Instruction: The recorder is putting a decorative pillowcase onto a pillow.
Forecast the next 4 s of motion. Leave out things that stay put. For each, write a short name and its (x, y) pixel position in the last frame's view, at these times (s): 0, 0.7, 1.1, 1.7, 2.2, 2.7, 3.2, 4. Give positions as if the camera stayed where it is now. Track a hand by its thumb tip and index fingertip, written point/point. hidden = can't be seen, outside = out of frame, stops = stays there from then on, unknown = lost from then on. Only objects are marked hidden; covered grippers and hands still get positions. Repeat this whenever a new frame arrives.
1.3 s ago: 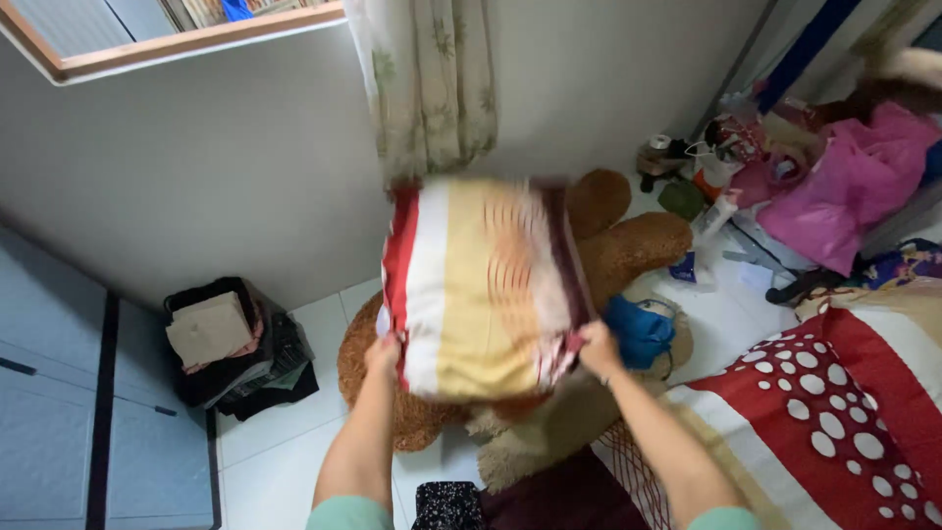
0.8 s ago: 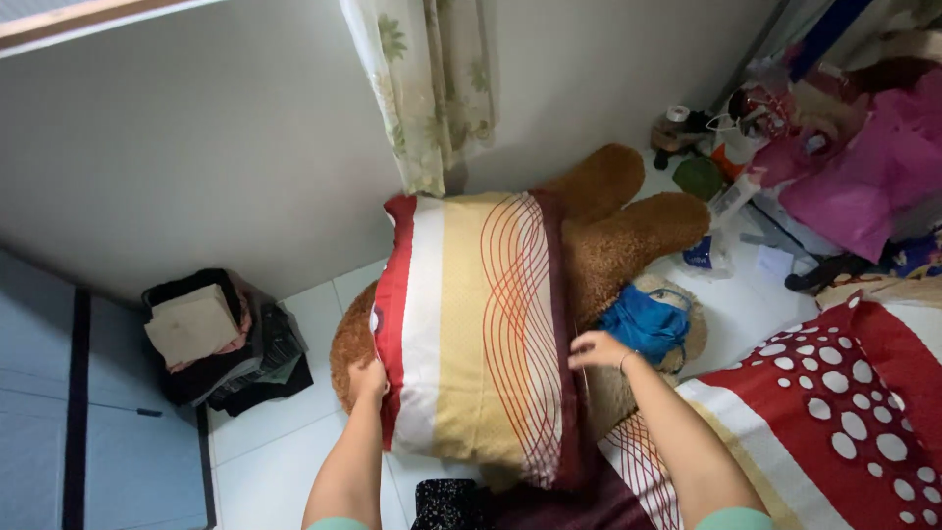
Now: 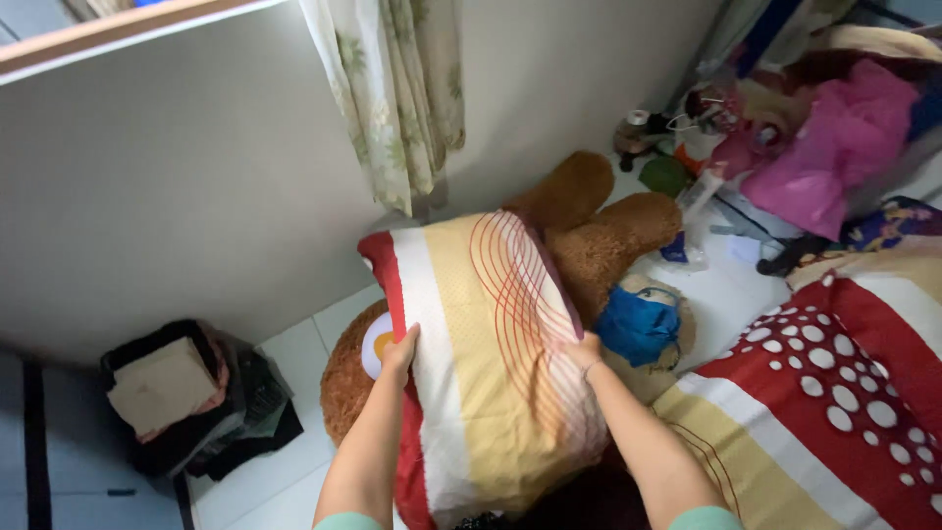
pillow in striped red, yellow and white pillowcase: (486, 368) (582, 343) (652, 382) (834, 484) outside outside outside outside
left hand: (416, 326)/(407, 339) (480, 309)/(471, 300) (525, 279)/(506, 269) (777, 337)/(777, 332) outside outside (818, 429)/(803, 402) (890, 454)/(846, 432)
right hand: (551, 345)/(563, 337) (613, 289)/(624, 274) (736, 338)/(739, 317) (940, 463)/outside outside outside outside outside

